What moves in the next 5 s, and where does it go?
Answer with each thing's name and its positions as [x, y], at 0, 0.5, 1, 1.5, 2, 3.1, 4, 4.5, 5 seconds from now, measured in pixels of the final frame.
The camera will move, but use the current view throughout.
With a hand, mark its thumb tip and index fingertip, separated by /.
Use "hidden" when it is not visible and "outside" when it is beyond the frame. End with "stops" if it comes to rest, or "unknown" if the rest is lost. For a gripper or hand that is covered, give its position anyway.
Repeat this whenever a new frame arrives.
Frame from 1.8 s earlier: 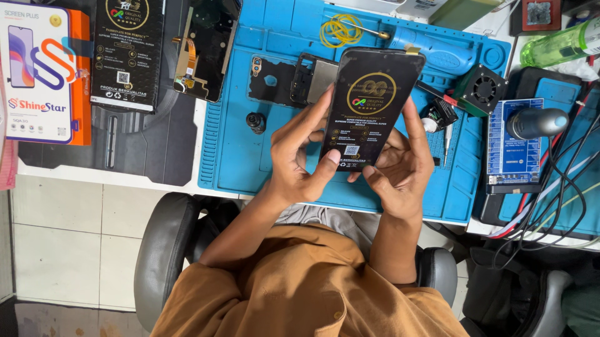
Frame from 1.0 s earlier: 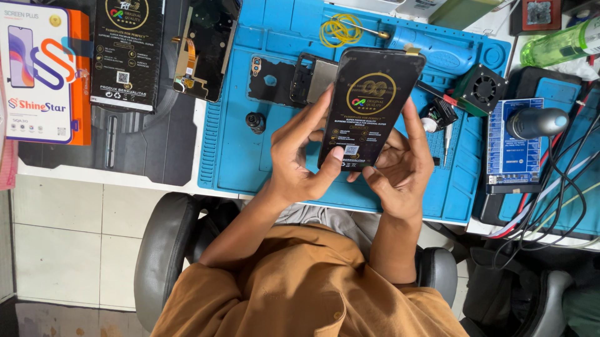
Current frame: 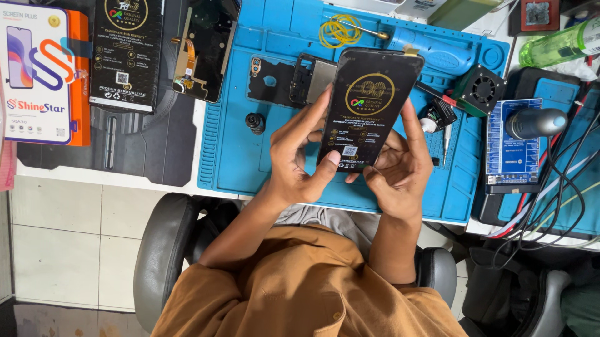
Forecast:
replacement phone screen with black and gold printed film: [369, 110] [369, 110] [370, 110] [370, 109] [371, 110] [371, 112] [368, 119] [360, 147] [362, 168]
left hand: [336, 151]/[328, 90] [336, 151]/[327, 90] [336, 151]/[327, 89] [333, 153]/[328, 90] [334, 147]/[328, 91] [334, 150]/[328, 94] [320, 144]/[326, 100] [332, 160]/[332, 93] [334, 180]/[345, 112]
right hand: [366, 167]/[409, 97] [366, 168]/[408, 96] [365, 167]/[410, 97] [368, 164]/[410, 95] [370, 166]/[409, 96] [370, 168]/[409, 97] [374, 167]/[406, 97] [409, 187]/[376, 111] [413, 211]/[385, 130]

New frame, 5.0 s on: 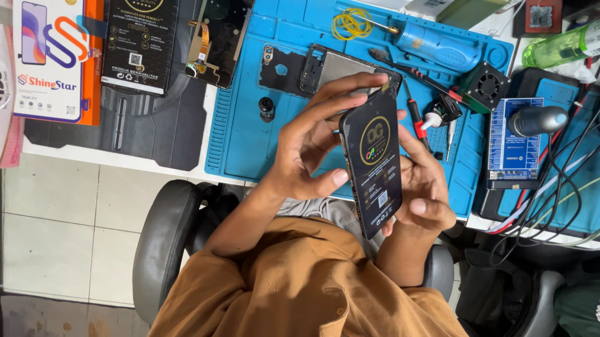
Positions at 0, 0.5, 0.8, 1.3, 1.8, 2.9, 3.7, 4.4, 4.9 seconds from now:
replacement phone screen with black and gold printed film: [373, 161] [374, 171] [374, 170] [373, 162] [377, 157] [375, 159] [372, 149] [371, 143] [372, 143]
left hand: [347, 171]/[362, 102] [340, 180]/[365, 110] [340, 180]/[361, 115] [345, 174]/[361, 107] [354, 175]/[367, 104] [349, 177]/[360, 107] [346, 162]/[360, 90] [344, 147]/[358, 82] [346, 148]/[358, 83]
right hand: [421, 206]/[395, 125] [419, 220]/[404, 135] [418, 220]/[407, 137] [402, 226]/[402, 131] [356, 219]/[403, 125] [352, 217]/[400, 129] [348, 209]/[399, 122] [352, 202]/[395, 115] [354, 205]/[394, 115]

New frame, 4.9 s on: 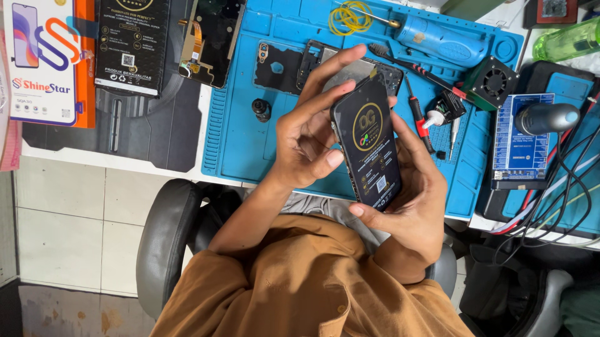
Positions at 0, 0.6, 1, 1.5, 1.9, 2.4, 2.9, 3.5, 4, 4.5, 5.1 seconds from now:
replacement phone screen with black and gold printed film: [368, 145] [367, 146] [366, 146] [366, 147] [364, 148] [417, 136] [492, 137] [504, 156] [489, 140] [472, 127] [451, 120]
phone body with exposed metal plate: [352, 73] [352, 73] [352, 73] [352, 73] [352, 73] [352, 73] [352, 73] [352, 73] [354, 85] [390, 84] [395, 121]
left hand: [341, 151]/[353, 84] [337, 150]/[352, 87] [338, 149]/[351, 88] [337, 151]/[352, 88] [338, 151]/[352, 89] [357, 186]/[371, 159] [355, 257]/[363, 261] unknown
right hand: [350, 208]/[391, 115] [348, 207]/[391, 119] [348, 206]/[391, 116] [347, 208]/[390, 118] [346, 208]/[390, 118] [398, 199]/[434, 116] [466, 184]/[508, 118] [531, 203]/[505, 126] [508, 155]/[504, 121] [498, 152]/[483, 127] [471, 148]/[469, 127]

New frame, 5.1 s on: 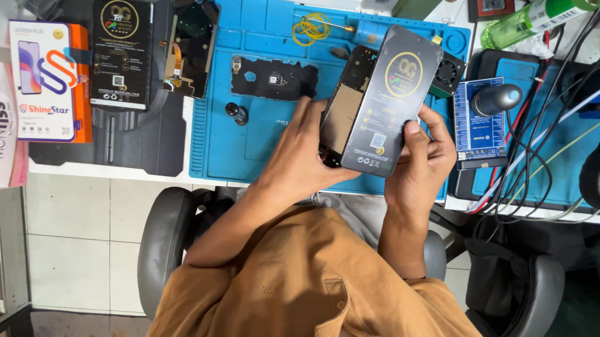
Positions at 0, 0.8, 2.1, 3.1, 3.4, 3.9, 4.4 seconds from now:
replacement phone screen with black and gold printed film: [394, 101] [375, 90] [373, 111] [389, 114] [394, 119] [382, 122] [371, 128]
phone body with exposed metal plate: [347, 108] [338, 87] [374, 117] [387, 117] [391, 122] [379, 124] [370, 129]
left hand: [360, 165]/[331, 97] [330, 106]/[337, 95] [340, 127]/[349, 118] [354, 172]/[347, 107] [351, 178]/[350, 123] [335, 159]/[343, 127] [335, 153]/[339, 127]
right hand: [413, 123]/[412, 106] [391, 107]/[402, 87] [406, 104]/[420, 74] [446, 97]/[451, 82] [452, 98]/[456, 85] [424, 93]/[424, 71] [399, 86]/[395, 84]

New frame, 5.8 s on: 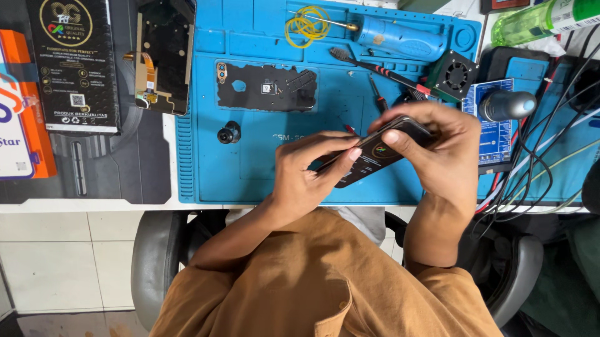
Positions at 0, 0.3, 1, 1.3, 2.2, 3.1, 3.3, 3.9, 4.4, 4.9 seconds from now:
replacement phone screen with black and gold printed film: [373, 153] [375, 151] [374, 163] [393, 163] [368, 87] [335, 138] [321, 130] [311, 112] [308, 109] [326, 151]
phone body with exposed metal plate: [371, 148] [373, 147] [374, 160] [393, 156] [368, 87] [335, 135] [321, 127] [311, 108] [309, 105] [326, 148]
left hand: [355, 151]/[354, 140] [361, 157]/[357, 142] [368, 175]/[368, 157] [365, 174]/[364, 156] [309, 117]/[321, 108] [315, 140]/[313, 100] [287, 128]/[292, 92] [265, 95]/[283, 75] [263, 97]/[278, 74] [310, 162]/[300, 113]
right hand: [390, 132]/[394, 117] [403, 129]/[405, 122] [390, 167]/[396, 149] [445, 161]/[451, 144] [374, 147]/[394, 129] [377, 166]/[402, 144] [386, 168]/[401, 153] [367, 162]/[393, 144] [367, 154]/[389, 141] [377, 171]/[399, 154]

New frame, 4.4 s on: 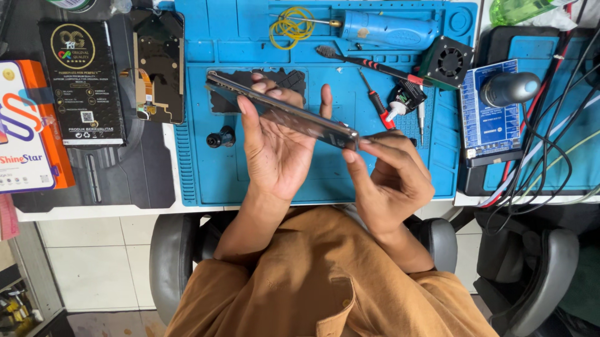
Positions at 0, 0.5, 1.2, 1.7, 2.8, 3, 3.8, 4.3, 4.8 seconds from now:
replacement phone screen with black and gold printed film: [283, 111] [300, 150] [301, 157] [308, 157] [304, 155] [308, 157] [307, 157] [314, 152] [324, 152]
phone body with exposed metal plate: [283, 108] [300, 147] [301, 154] [308, 154] [304, 152] [308, 155] [307, 154] [313, 149] [324, 150]
left hand: [239, 104]/[253, 81] [284, 161]/[274, 115] [321, 171]/[290, 113] [329, 169]/[287, 92] [314, 165]/[288, 106] [317, 172]/[299, 121] [306, 169]/[295, 142] [286, 157]/[280, 137] [329, 154]/[304, 88]
right hand: [347, 150]/[366, 136] [353, 166]/[372, 147] [341, 168]/[361, 159] [344, 172]/[361, 157] [330, 171]/[348, 150] [326, 167]/[344, 150] [323, 164]/[340, 149] [325, 167]/[345, 144] [334, 161]/[353, 147]

